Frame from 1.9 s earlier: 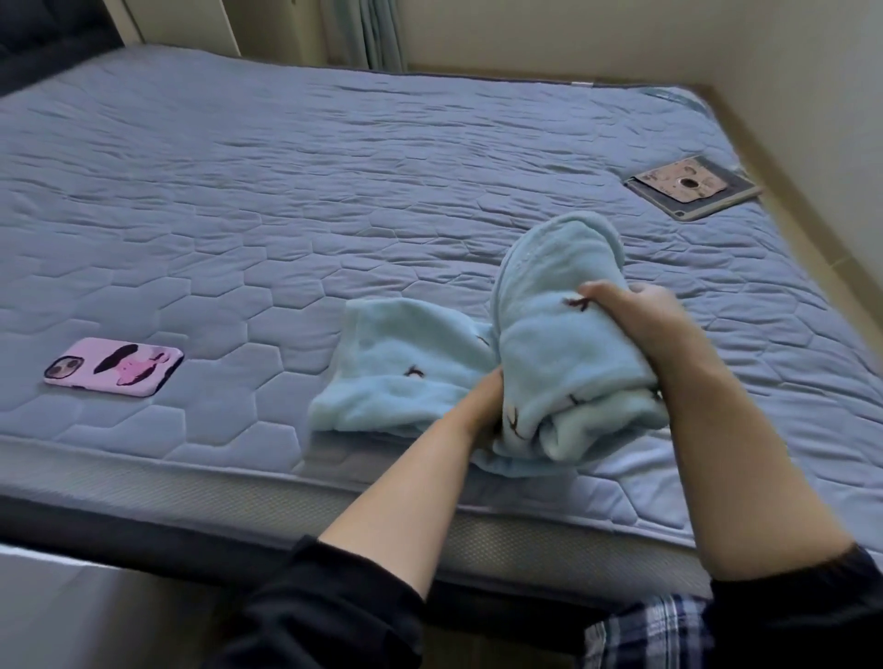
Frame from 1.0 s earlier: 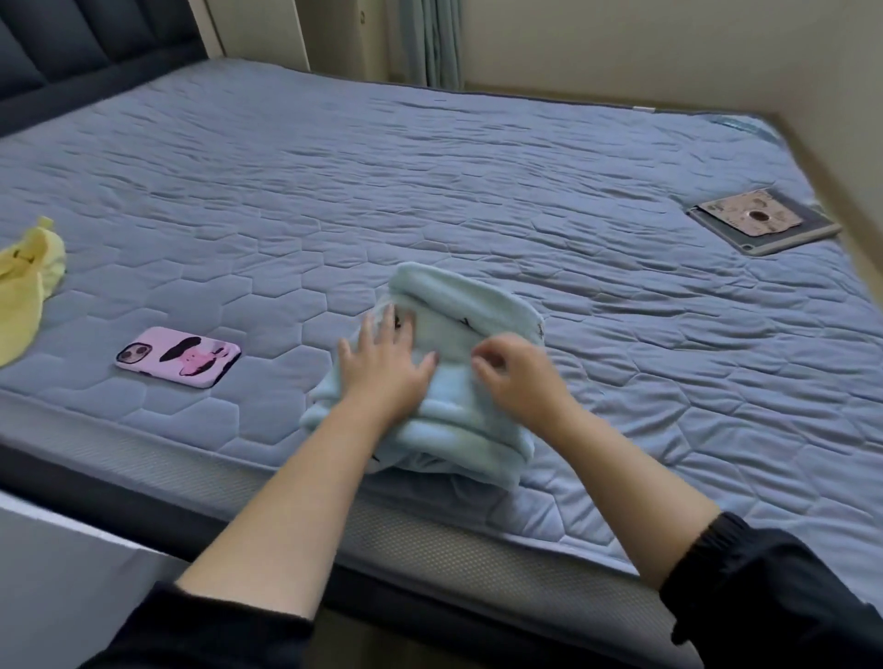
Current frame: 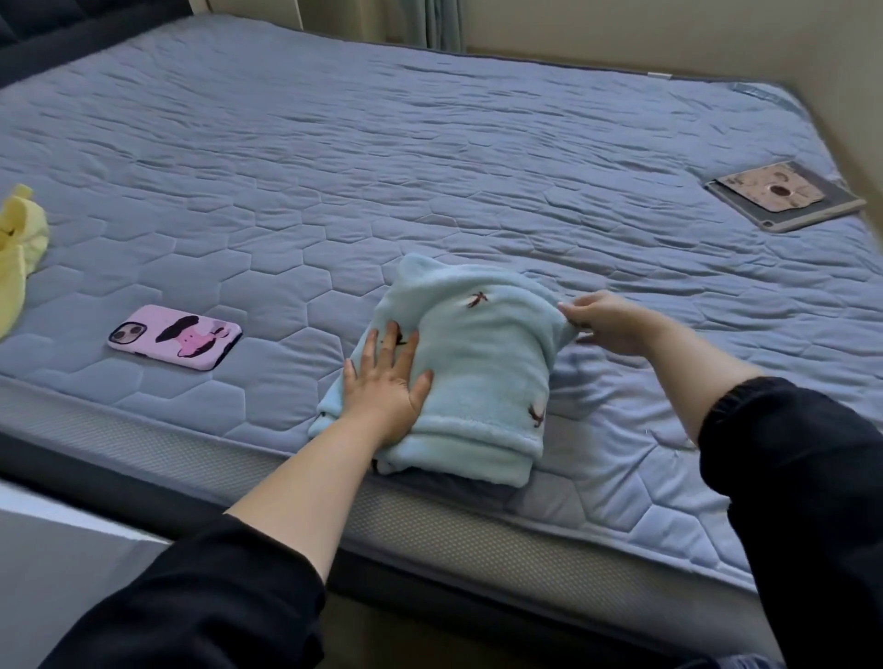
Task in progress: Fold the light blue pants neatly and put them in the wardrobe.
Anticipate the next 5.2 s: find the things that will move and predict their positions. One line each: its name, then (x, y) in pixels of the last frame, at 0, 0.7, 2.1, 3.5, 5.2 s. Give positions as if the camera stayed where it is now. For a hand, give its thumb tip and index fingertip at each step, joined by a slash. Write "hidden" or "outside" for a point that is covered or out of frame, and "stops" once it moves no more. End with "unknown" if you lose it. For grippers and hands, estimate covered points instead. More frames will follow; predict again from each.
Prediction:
light blue fleece pants: (455, 372) (457, 368) (476, 391) (491, 407) hidden
left hand: (425, 370)/(411, 327) (467, 489)/(490, 389) (362, 401)/(388, 391) (416, 383)/(421, 404) unknown
right hand: (551, 307)/(551, 325) (557, 366)/(513, 378) (506, 392)/(496, 390) (515, 335)/(518, 370) unknown

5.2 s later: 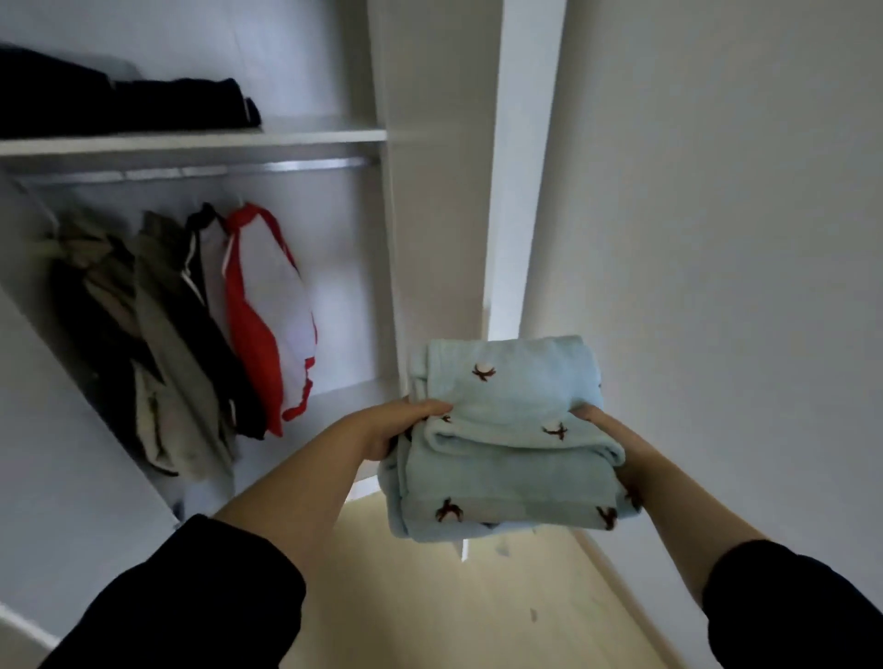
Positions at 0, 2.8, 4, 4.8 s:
light blue fleece pants: (508, 439) (305, 95) (286, 91) (278, 89)
left hand: (459, 405)/(454, 410) (305, 89)/(297, 63) (285, 105)/(269, 78) (334, 186)/(335, 167)
right hand: (565, 413)/(555, 422) (337, 89)/(337, 91) (293, 82)/(294, 78) (395, 149)/(397, 139)

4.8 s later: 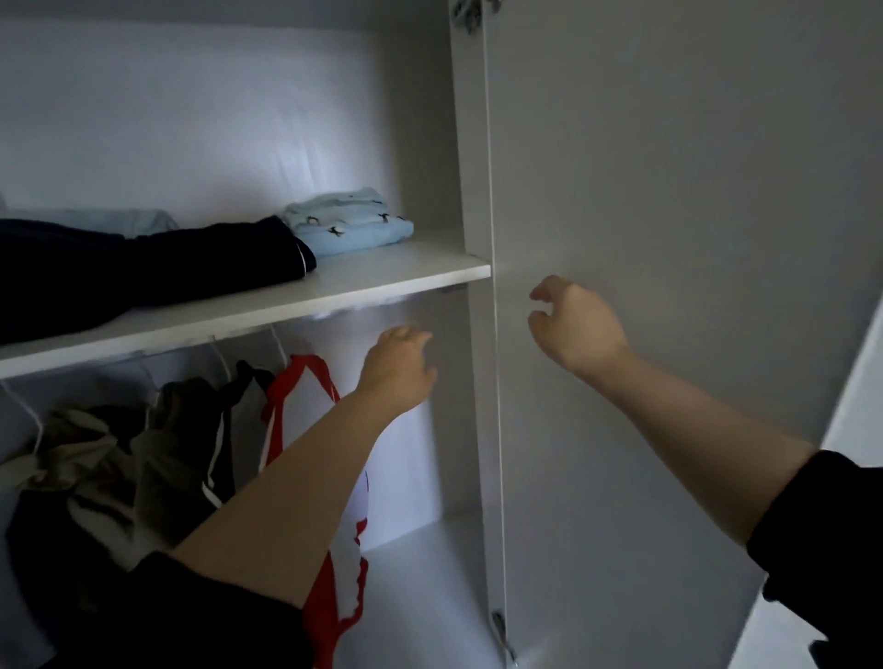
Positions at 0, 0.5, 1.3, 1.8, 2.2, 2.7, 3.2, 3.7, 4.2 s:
white right wardrobe door: (676, 331) (676, 331) (473, 448) (393, 398) (300, 469) (300, 469) (300, 469) (300, 469) (362, 337)
white left wardrobe door: hidden outside outside outside outside outside outside (58, 451) (39, 417)
left hand: (430, 361)/(426, 329) (799, 605)/(663, 477) (417, 634)/(414, 661) (164, 598)/(184, 581) outside unknown
right hand: (540, 309)/(534, 290) (879, 424)/(843, 397) (422, 518)/(409, 526) (286, 440)/(279, 434) outside outside outside (307, 415)/(295, 393) (276, 413)/(272, 412)

